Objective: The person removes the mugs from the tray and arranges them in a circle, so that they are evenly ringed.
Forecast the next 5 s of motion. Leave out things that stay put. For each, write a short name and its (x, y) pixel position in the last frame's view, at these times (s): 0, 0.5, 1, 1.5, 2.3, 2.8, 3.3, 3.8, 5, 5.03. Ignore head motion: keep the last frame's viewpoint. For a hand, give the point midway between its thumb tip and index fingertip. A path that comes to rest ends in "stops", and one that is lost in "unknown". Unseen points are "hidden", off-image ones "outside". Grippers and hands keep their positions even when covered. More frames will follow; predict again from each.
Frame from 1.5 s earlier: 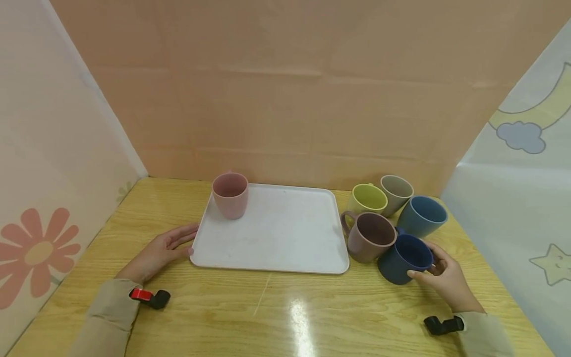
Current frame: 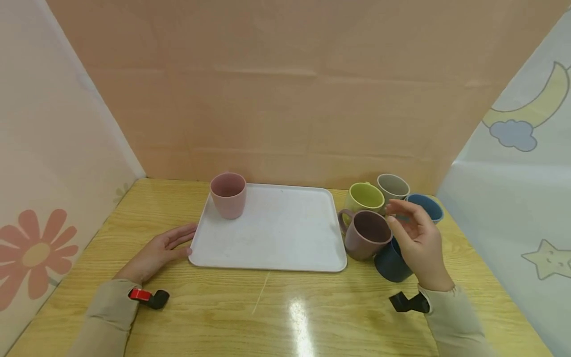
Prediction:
pink mug: (228, 195) (228, 195) (228, 195) (228, 195) (228, 194) (229, 197) (235, 205) (242, 213) (325, 202) (330, 202)
right hand: (398, 212) (322, 210) (271, 206) (247, 198) (231, 191) (233, 193) (238, 202) (247, 210) (340, 202) (343, 202)

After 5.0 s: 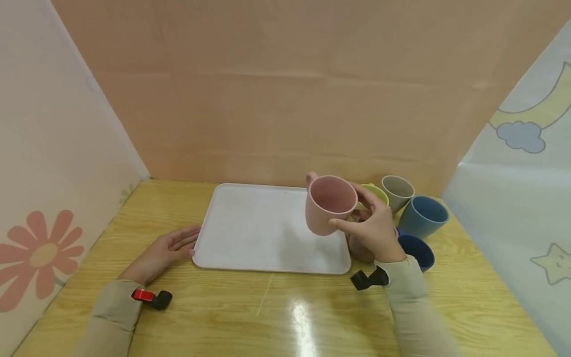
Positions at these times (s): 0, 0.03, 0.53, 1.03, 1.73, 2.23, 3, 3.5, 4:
pink mug: (329, 203) (334, 203) (390, 201) (429, 212) (469, 233) (460, 242) (448, 255) (445, 250) (443, 248)
right hand: (344, 204) (347, 203) (409, 201) (452, 210) (495, 230) unknown

